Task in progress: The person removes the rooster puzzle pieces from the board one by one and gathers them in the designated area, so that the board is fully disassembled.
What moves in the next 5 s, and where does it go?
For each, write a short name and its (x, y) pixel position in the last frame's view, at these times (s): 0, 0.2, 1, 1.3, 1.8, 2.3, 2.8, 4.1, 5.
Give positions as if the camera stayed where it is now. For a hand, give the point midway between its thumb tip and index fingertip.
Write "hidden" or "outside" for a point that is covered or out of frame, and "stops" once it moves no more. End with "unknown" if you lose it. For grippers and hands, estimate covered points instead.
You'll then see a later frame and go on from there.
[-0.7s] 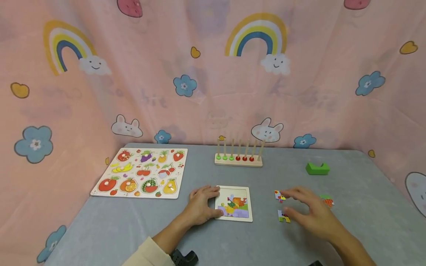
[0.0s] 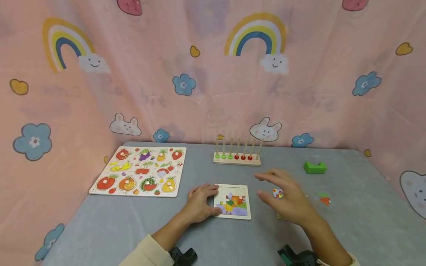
multicolored green and yellow puzzle piece: (231, 201) (231, 201) (231, 201) (231, 201) (231, 200) (231, 199) (231, 197) (278, 199) (313, 209)
right hand: (260, 184) (250, 181) (235, 192) (235, 194) (236, 197) (237, 195) (237, 195) (284, 194) (321, 207)

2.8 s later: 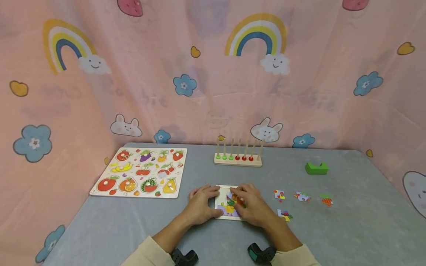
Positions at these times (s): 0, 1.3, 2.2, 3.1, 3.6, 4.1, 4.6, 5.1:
multicolored green and yellow puzzle piece: (232, 198) (279, 200) (315, 210) (309, 216) stops
right hand: (238, 195) (286, 195) (323, 208) (315, 215) (316, 205) (291, 192) (264, 184) (250, 186)

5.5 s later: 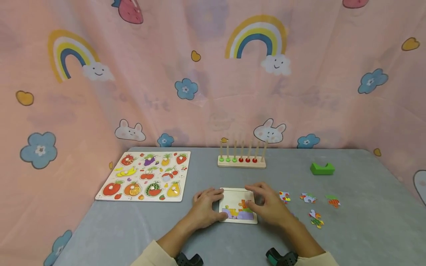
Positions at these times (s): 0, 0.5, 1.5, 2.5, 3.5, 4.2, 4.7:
orange puzzle piece: (245, 204) (245, 204) (245, 204) (255, 195) (291, 200) (329, 211) (339, 216)
right hand: (250, 194) (248, 201) (249, 203) (261, 194) (299, 201) (336, 210) (346, 213)

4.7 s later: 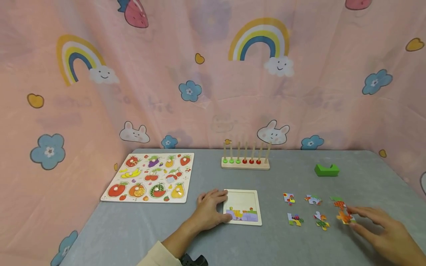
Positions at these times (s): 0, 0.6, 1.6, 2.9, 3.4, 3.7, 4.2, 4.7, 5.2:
right hand: (351, 214) (350, 219) (338, 198) (273, 189) (249, 194) (243, 198) (239, 206) (238, 208) (236, 211)

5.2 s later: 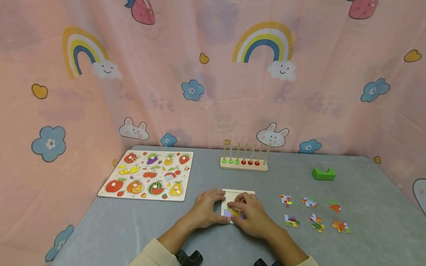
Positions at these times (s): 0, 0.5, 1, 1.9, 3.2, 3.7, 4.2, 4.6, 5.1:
purple and yellow corner puzzle piece: (228, 214) (228, 214) (229, 213) (229, 213) (245, 209) (272, 215) (293, 228) (299, 236) (297, 243)
right hand: (234, 211) (237, 210) (237, 210) (235, 210) (251, 206) (279, 215) (299, 228) (306, 236) (303, 240)

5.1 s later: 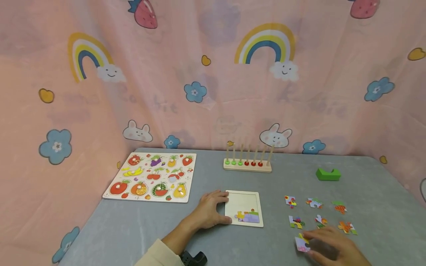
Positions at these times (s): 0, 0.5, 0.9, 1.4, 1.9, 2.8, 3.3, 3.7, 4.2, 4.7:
right hand: (308, 241) (307, 245) (311, 234) (297, 210) (266, 202) (250, 209) (249, 215) (253, 215) (253, 213) (248, 216)

